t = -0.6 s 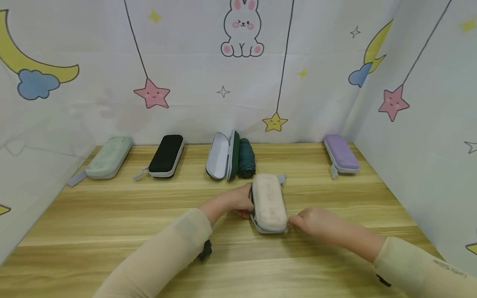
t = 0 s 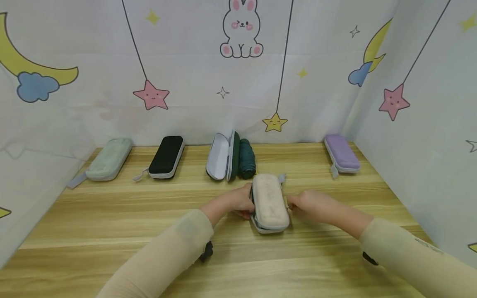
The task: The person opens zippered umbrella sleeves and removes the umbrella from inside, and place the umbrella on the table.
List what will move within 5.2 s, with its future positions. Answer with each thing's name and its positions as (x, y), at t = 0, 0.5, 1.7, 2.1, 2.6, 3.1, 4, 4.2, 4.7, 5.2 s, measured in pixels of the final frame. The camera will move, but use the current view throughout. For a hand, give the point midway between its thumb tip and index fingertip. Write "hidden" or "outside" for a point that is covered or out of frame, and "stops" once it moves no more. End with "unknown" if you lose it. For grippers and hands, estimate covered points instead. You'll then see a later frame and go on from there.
beige zippered umbrella case: (270, 203) (271, 203) (275, 206) (277, 207) (286, 208) (286, 206) (280, 201) (282, 199) (283, 199) (285, 199)
cream folded umbrella: hidden hidden hidden (273, 202) (273, 202) (274, 202) (298, 180) (313, 176) (319, 196) (317, 198)
left hand: (249, 197) (249, 195) (254, 185) (259, 181) (257, 187) (258, 190) (253, 184) (252, 184) (253, 186) (259, 186)
right hand: (288, 206) (286, 195) (268, 192) (271, 199) (273, 193) (268, 188) (294, 170) (309, 166) (312, 183) (307, 187)

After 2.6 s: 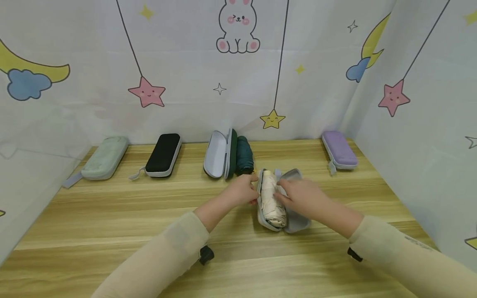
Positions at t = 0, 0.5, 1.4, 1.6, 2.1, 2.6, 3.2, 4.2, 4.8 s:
beige zippered umbrella case: (284, 205) (284, 203) (278, 199) (280, 196) (281, 196) (283, 196) (282, 195) (282, 172) (284, 156)
cream folded umbrella: (271, 199) (272, 200) (296, 177) (311, 173) (316, 192) (315, 194) (312, 193) (306, 173) (306, 156)
left hand: (254, 184) (256, 187) (251, 181) (250, 182) (250, 183) (257, 183) (264, 213) (266, 189) (269, 173)
right hand: (271, 190) (266, 185) (292, 167) (307, 163) (310, 180) (305, 184) (306, 206) (303, 185) (304, 168)

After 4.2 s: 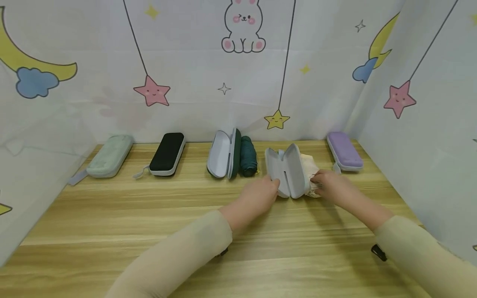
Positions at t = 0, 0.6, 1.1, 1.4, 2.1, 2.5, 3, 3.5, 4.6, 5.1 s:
beige zippered umbrella case: (286, 173) (288, 157) stops
cream folded umbrella: (310, 174) (311, 157) (310, 155) (312, 155) (315, 158) stops
purple zippered umbrella case: (345, 151) (345, 151) (345, 151) (345, 151) (341, 149) (341, 150) (343, 160) (342, 171) (334, 188) (326, 196)
left hand: (269, 190) (273, 174) (273, 168) (274, 170) (285, 188) (292, 196) (300, 201) (304, 208) (295, 206) (288, 209)
right hand: (307, 186) (308, 169) (307, 164) (309, 163) (336, 157) (336, 160) (334, 171) (329, 187) (312, 205) (303, 211)

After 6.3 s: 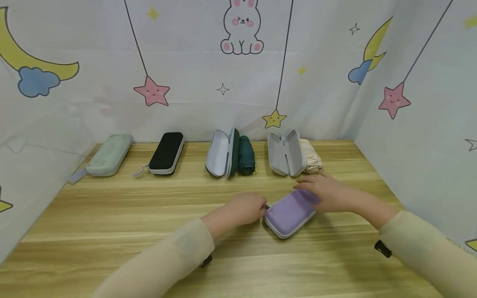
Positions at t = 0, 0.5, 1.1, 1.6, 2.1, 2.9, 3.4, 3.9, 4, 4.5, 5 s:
purple zippered umbrella case: (293, 212) (285, 214) (281, 214) (279, 214) (277, 214) (272, 215) (272, 216) (268, 214) (268, 212) (264, 204) (264, 204)
left hand: (258, 209) (248, 213) (240, 216) (236, 218) (240, 219) (242, 214) (243, 214) (243, 218) (243, 219) (242, 232) (244, 235)
right hand: (299, 196) (295, 195) (294, 203) (293, 214) (290, 218) (274, 221) (276, 228) (268, 226) (267, 225) (258, 216) (258, 217)

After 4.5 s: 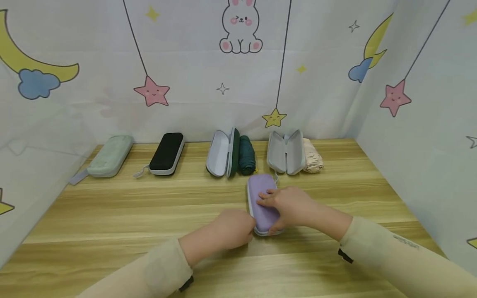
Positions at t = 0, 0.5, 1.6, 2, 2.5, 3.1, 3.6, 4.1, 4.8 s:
left hand: (243, 232) (244, 235) (246, 217) (244, 205) (245, 204) (245, 206) (244, 205) (245, 206) (239, 208)
right hand: (259, 216) (259, 216) (255, 231) (256, 237) (257, 237) (259, 243) (275, 240) (282, 240) (284, 231)

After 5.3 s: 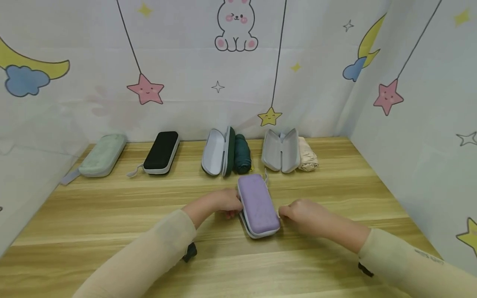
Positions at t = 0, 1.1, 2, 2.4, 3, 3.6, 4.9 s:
purple zippered umbrella case: (259, 205) (259, 206) (261, 208) (263, 207) (272, 210) (278, 213) (278, 210)
left hand: (232, 209) (231, 210) (237, 208) (241, 202) (236, 207) (243, 215) (244, 212)
right hand: (281, 216) (274, 196) (258, 196) (252, 213) (260, 205) (253, 200) (256, 195)

